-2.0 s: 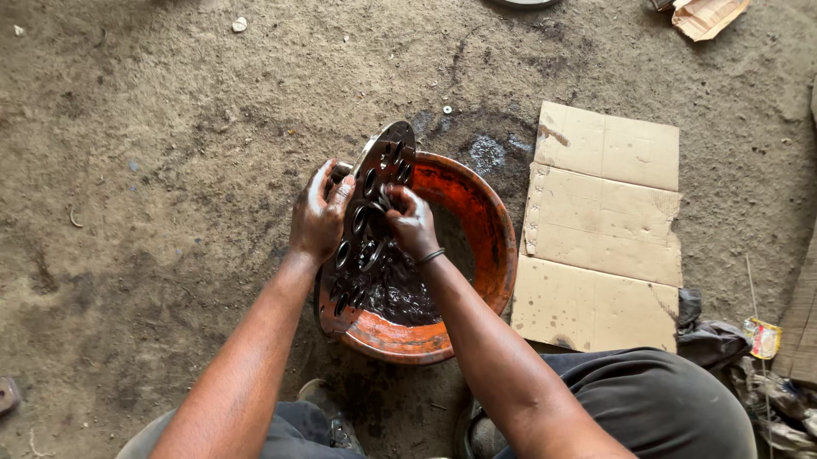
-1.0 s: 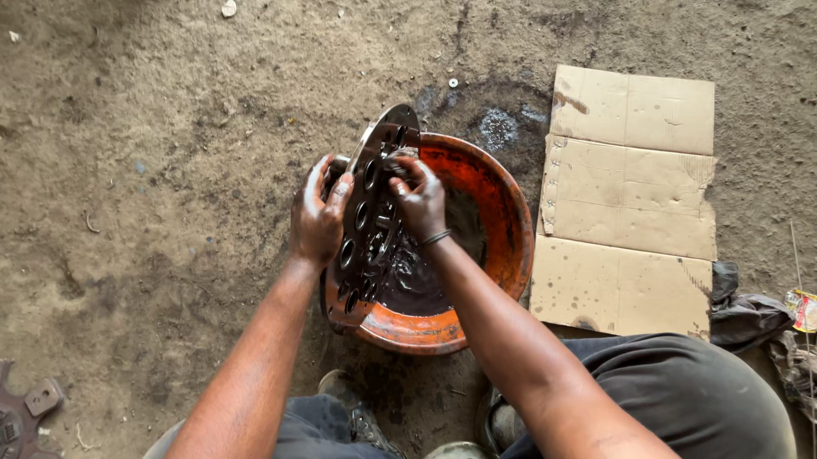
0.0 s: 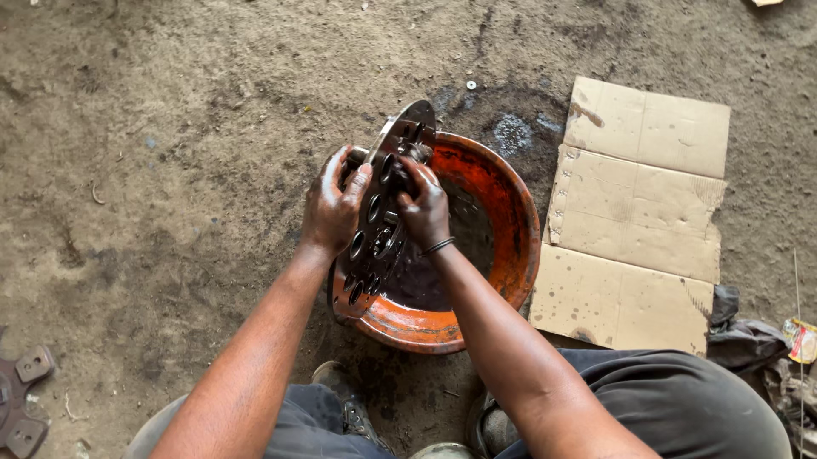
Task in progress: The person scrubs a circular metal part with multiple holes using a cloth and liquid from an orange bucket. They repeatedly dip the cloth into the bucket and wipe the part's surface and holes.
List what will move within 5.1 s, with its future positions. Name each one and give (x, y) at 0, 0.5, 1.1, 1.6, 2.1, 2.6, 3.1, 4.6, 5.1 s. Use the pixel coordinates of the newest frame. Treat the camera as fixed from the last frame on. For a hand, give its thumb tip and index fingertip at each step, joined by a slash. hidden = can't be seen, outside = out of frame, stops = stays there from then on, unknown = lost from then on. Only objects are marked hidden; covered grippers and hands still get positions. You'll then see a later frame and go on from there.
small dark oily cloth: (411, 157) (410, 154) (423, 162) (412, 208) (449, 260) (447, 251) (431, 167) (426, 135) (430, 120)
left hand: (366, 166)/(347, 148) (368, 164)/(349, 145) (368, 166)/(350, 146) (360, 165)/(351, 145) (370, 172)/(350, 148) (374, 168)/(356, 144) (377, 174)/(372, 145) (384, 185)/(382, 160) (384, 183)/(380, 157)
right hand: (402, 194)/(402, 157) (398, 198)/(404, 148) (384, 205)/(400, 139) (418, 220)/(426, 214) (433, 289)/(434, 256) (439, 278)/(439, 252) (427, 184)/(429, 164) (419, 152)/(424, 146) (426, 137)/(430, 122)

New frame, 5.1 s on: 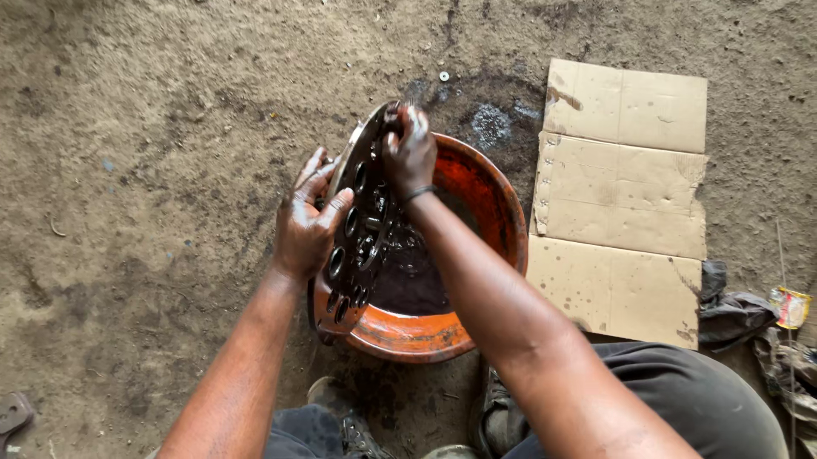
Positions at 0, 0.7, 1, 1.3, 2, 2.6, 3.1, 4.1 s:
round metal plate with holes: (357, 223) (359, 223) (361, 222) (364, 222) (358, 219) (359, 230) (365, 222) (404, 210)
small dark oily cloth: (394, 119) (397, 150) (395, 104) (391, 158) (418, 177) (447, 266) (461, 271) (461, 271)
left hand: (349, 192)/(344, 164) (348, 195)/(344, 162) (354, 194)/(347, 165) (353, 194)/(344, 165) (351, 194)/(346, 160) (339, 190)/(331, 162) (351, 185)/(321, 147) (411, 251)/(408, 189)
right hand: (396, 133)/(399, 117) (405, 157)/(402, 147) (404, 108)/(401, 109) (387, 172)/(391, 163) (426, 167)/(427, 171) (441, 253)/(451, 254) (362, 212)/(357, 216) (422, 155)/(396, 159)

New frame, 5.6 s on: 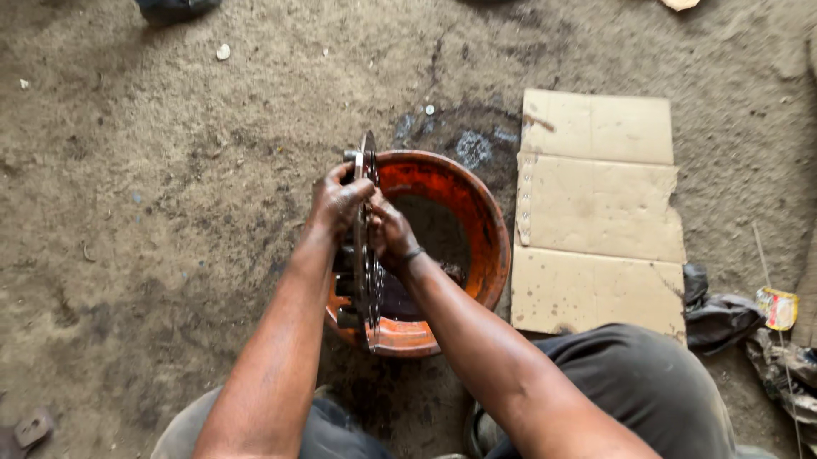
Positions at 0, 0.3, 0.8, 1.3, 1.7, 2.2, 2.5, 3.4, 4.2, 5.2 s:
round metal plate with holes: (365, 242) (368, 246) (370, 215) (355, 237) (353, 238) (348, 234) (349, 234) (347, 235) (342, 236) (350, 234)
small dark oily cloth: (449, 272) (449, 272) (449, 272) (449, 272) (444, 268) (437, 272) (409, 279) (339, 275) (327, 229) (344, 212)
left hand: (370, 180)/(369, 162) (361, 196)/(357, 175) (369, 227)/(347, 195) (353, 185)/(339, 183) (331, 192)/(326, 191) (321, 185)/(330, 195) (319, 186)/(328, 194) (292, 185)/(324, 204) (291, 193)/(333, 195) (302, 188)/(338, 189)
right hand: (378, 194)/(359, 206) (371, 184)/(358, 210) (375, 187)/(347, 195) (351, 226)/(344, 231) (432, 279)/(431, 263) (433, 294)/(430, 284) (411, 273)/(415, 278) (350, 282)/(348, 259) (340, 231)/(333, 221) (339, 223)/(338, 217)

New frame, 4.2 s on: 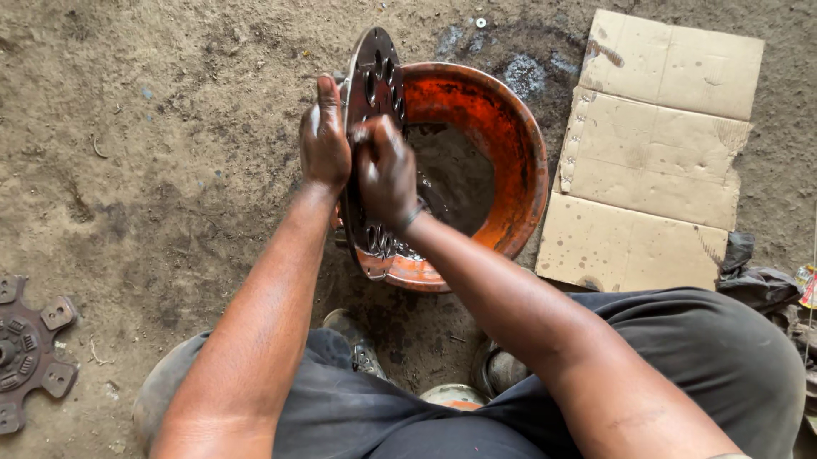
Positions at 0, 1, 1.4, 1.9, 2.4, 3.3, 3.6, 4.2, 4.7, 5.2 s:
round metal plate with holes: (370, 150) (379, 149) (387, 162) (385, 154) (382, 157) (376, 177) (376, 182) (385, 185) (378, 178) (383, 174)
small dark oily cloth: (363, 133) (383, 113) (399, 65) (444, 171) (432, 251) (341, 168) (334, 156) (367, 28) (341, 131) (351, 66)
left hand: (316, 87)/(363, 99) (330, 84)/(369, 93) (351, 90)/(370, 125) (343, 88)/(361, 129) (327, 96)/(375, 96) (322, 66)/(372, 49) (321, 71)/(393, 61) (375, 89)/(386, 84) (340, 85)/(353, 66) (361, 98)/(377, 98)
right hand: (368, 145)/(360, 132) (368, 134)/(368, 127) (381, 82)/(381, 78) (438, 169)/(444, 171) (438, 248)/(438, 243) (376, 176)/(359, 152) (370, 165)/(358, 143) (391, 24)/outside (368, 147)/(355, 118) (383, 54)/(372, 51)

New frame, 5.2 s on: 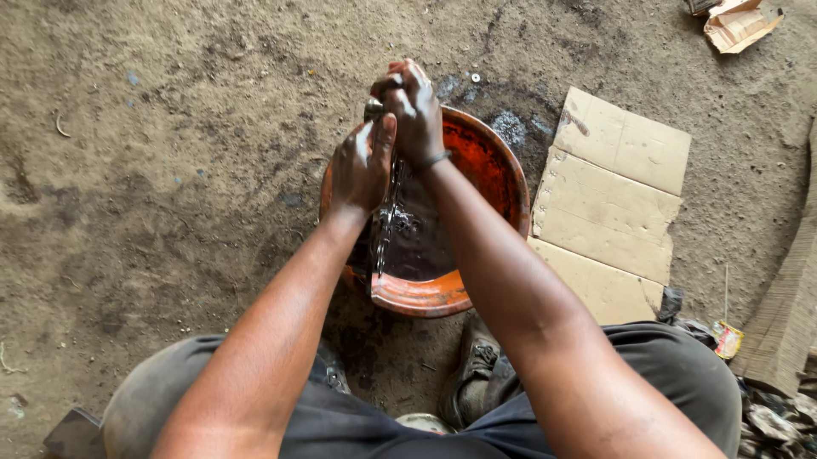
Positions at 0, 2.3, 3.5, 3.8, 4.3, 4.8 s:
round metal plate with holes: (388, 191) hidden (376, 161) (379, 182) (367, 178) (375, 177)
small dark oily cloth: (383, 89) hidden (361, 214) (382, 122) (375, 73) (379, 80)
left hand: (387, 118)/(389, 123) (476, 104)/(486, 130) (330, 88)/(364, 89) (341, 93)/(373, 91) (371, 112)/(369, 106) (393, 127)/(379, 110)
right hand: (397, 87)/(388, 82) (447, 253)/(461, 191) (367, 227)/(359, 199) (388, 132)/(384, 106) (385, 86)/(375, 62) (382, 114)/(387, 81)

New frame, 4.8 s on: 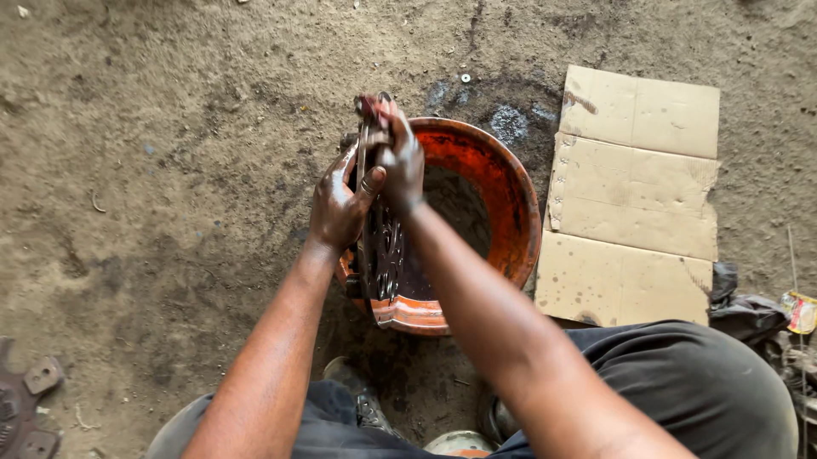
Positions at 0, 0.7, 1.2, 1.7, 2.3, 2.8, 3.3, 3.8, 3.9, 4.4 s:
round metal plate with holes: (377, 217) (377, 201) (377, 190) (379, 204) (380, 203) (378, 197) (372, 200) (375, 204) (377, 199) (370, 203)
small dark oily cloth: (371, 112) (375, 149) (364, 190) (416, 201) (439, 269) (399, 233) (374, 219) (379, 218) (379, 213) (368, 201)
left hand: (382, 169)/(372, 147) (353, 153)/(361, 154) (344, 155)/(355, 168) (351, 159)/(362, 160) (353, 158)/(361, 153) (337, 149)/(349, 163) (338, 152)/(351, 158) (342, 155)/(347, 173) (342, 156)/(350, 168) (344, 165)/(344, 165)
right hand: (380, 144)/(379, 112) (367, 163)/(373, 151) (359, 201)/(363, 195) (419, 200)/(424, 201) (443, 276)/(441, 261) (402, 236)/(402, 239) (374, 212)/(373, 208) (378, 215)/(377, 210) (374, 223)/(377, 212) (369, 211)/(372, 197)

